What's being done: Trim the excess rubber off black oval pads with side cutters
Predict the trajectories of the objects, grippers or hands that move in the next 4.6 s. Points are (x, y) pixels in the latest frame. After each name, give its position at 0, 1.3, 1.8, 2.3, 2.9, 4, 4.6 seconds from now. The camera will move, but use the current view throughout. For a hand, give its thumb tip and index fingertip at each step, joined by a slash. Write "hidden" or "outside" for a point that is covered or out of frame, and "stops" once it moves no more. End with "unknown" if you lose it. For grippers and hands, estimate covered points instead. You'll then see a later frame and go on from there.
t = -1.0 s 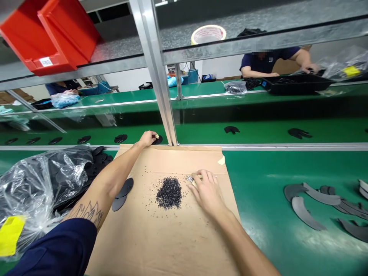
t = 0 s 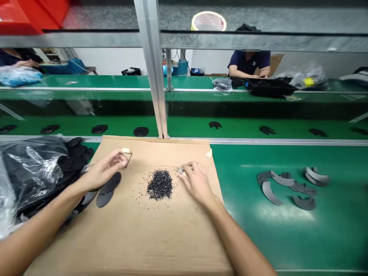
black oval pad: (126, 159) (134, 167) (135, 166) (153, 144) (160, 153) (156, 156) (154, 158)
curved black rubber piece: (215, 124) hidden (203, 117) (144, 148) (148, 145) (138, 144) (136, 145)
left hand: (130, 163)/(131, 158) (137, 164)/(139, 159) (139, 164)/(140, 157) (155, 145)/(156, 135) (160, 151)/(164, 140) (160, 157)/(162, 151) (158, 157)/(160, 153)

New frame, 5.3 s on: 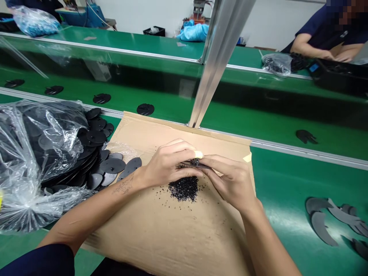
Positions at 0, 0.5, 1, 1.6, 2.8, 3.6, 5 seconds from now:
black oval pad: (191, 164) (188, 150) (169, 150) (176, 175) (180, 182) (176, 175) (184, 188)
curved black rubber piece: (194, 166) (190, 157) (171, 155) (179, 178) (182, 184) (180, 177) (186, 190)
yellow-handled side cutters: (220, 188) (220, 188) (211, 185) (204, 181) (202, 182) (205, 182) (205, 189)
left hand: (203, 171)/(203, 158) (192, 141)/(195, 140) (174, 146)/(174, 141) (180, 177)/(184, 170) (181, 185)/(187, 179) (178, 175)/(179, 167) (183, 187)/(189, 181)
right hand: (203, 164)/(192, 161) (202, 160)/(201, 161) unknown

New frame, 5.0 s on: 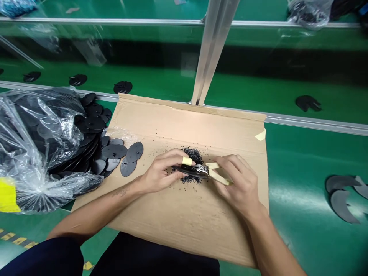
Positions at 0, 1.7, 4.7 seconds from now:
black oval pad: (189, 170) (166, 75) (156, 89)
curved black rubber piece: (191, 172) (168, 76) (157, 90)
yellow-handled side cutters: (213, 171) (236, 155) (230, 159)
black oval pad: (135, 152) (135, 152) (155, 150)
curved black rubber piece: (308, 103) hidden (238, 128)
left hand: (188, 169)/(195, 163) (161, 73)/(164, 74) (149, 142)/(158, 142)
right hand: (213, 165)/(211, 162) (228, 151)/(231, 145) (230, 122)/(239, 125)

